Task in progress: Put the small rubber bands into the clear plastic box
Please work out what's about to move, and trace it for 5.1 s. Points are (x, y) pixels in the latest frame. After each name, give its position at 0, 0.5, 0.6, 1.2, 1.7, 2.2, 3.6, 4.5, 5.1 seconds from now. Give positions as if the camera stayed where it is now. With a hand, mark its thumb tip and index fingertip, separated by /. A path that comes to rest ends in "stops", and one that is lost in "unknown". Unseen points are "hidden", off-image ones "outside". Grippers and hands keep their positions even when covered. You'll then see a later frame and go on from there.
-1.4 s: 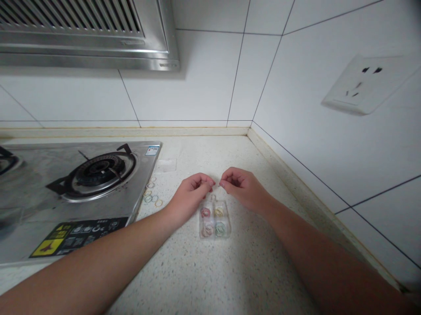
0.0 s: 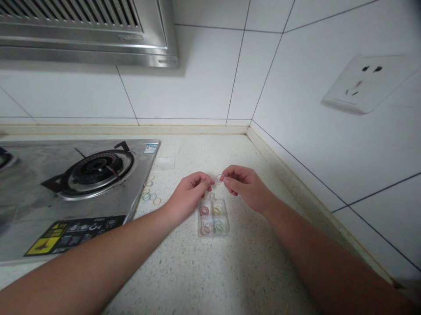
pink rubber band: (220, 178) (214, 182) (215, 183) (216, 181) (216, 182) (216, 180) (215, 180) (205, 208) (205, 211)
left hand: (213, 181)/(213, 185) (214, 181)/(213, 185) (215, 181)/(213, 185) (213, 180)/(212, 184) (214, 180)/(213, 185) (214, 181)/(214, 185) (216, 181)/(215, 185) (205, 206)/(206, 209) (197, 191)/(200, 192)

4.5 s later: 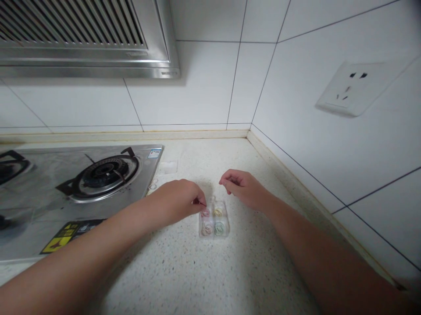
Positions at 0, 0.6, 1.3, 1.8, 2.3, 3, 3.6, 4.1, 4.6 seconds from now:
pale orange rubber band: hidden hidden hidden hidden (155, 184) (169, 178) (212, 186) stops
left hand: (206, 208)/(207, 210) (198, 193)/(201, 194) (150, 183)/(151, 183) (153, 182)/(155, 181) (152, 184)/(154, 185) (166, 178)/(167, 179) (212, 185)/(208, 188) (212, 189)/(209, 191) (213, 189)/(210, 193)
right hand: (222, 182)/(221, 186) (220, 183)/(220, 187) (221, 185)/(221, 189) (222, 185)/(222, 190) (221, 187)/(222, 192) (219, 188)/(220, 193) (215, 189)/(217, 193) stops

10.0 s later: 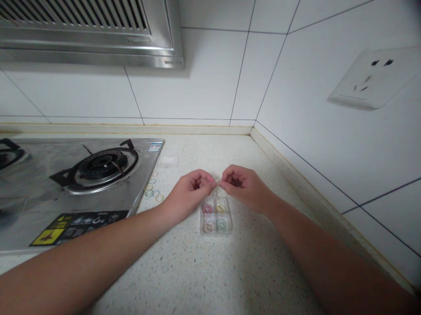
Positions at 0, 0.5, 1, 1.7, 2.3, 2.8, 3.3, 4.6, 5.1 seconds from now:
pale orange rubber band: (218, 183) (226, 179) (226, 180) (227, 181) (225, 182) (221, 187) (209, 219) hidden hidden
left hand: (218, 182)/(214, 186) (211, 175)/(213, 184) (211, 175)/(213, 184) (211, 177)/(214, 184) (212, 177)/(214, 185) (211, 177)/(213, 184) (211, 176)/(213, 184) (198, 158)/(197, 164) (150, 192)/(153, 190)
right hand: (219, 185)/(224, 185) (221, 180)/(224, 180) (221, 180)/(222, 182) (221, 182)/(223, 183) (224, 181)/(224, 183) (221, 188)/(219, 189) (218, 219)/(212, 221) (239, 169)/(236, 169) (239, 171)/(236, 171)

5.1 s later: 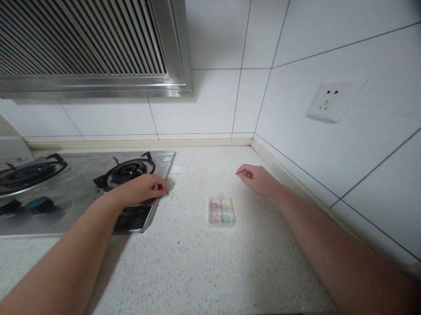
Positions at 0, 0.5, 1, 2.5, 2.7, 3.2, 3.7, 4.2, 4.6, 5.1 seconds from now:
light green rubber band: hidden (168, 193) (192, 190) (216, 195) stops
left hand: (166, 194)/(168, 193) (167, 193)/(168, 195) (192, 189)/(190, 191) (217, 199)/(213, 199) (217, 199)/(213, 202) (216, 197)/(216, 202) (217, 201)/(216, 203) (216, 199)/(213, 204) stops
right hand: (240, 176)/(238, 177) (237, 179)/(235, 180) (231, 188)/(226, 188) (219, 199)/(221, 199) (219, 199)/(222, 200) (219, 200)/(220, 201) (220, 196)/(221, 198) (221, 198)/(221, 200) (219, 200)/(222, 203) (219, 204)/(223, 204)

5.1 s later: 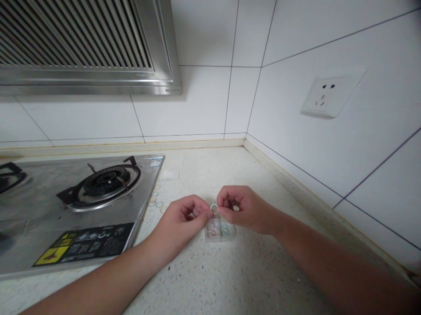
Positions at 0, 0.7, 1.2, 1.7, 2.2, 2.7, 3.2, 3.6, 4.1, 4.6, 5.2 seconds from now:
light green rubber band: (214, 208) (213, 207) (212, 205) (212, 205) (213, 204) (214, 205) (219, 205) (224, 200) (224, 208) (224, 222) (224, 230)
left hand: (215, 211)/(209, 217) (215, 210)/(210, 214) (214, 208)/(209, 215) (213, 207)/(209, 213) (215, 209)/(209, 213) (214, 208)/(208, 213) (215, 212)/(210, 216) (214, 213)/(209, 217) (209, 209)/(205, 214) (209, 214)/(207, 217) (194, 214)/(197, 209)
right hand: (216, 213)/(221, 213) (216, 214)/(222, 213) (216, 206)/(212, 206) (213, 205)/(215, 210) (213, 208)/(219, 211) (214, 211)/(219, 210) (217, 207)/(219, 208) (220, 203)/(222, 202) (225, 210)/(227, 211) (228, 220)/(227, 222) (231, 195)/(231, 197)

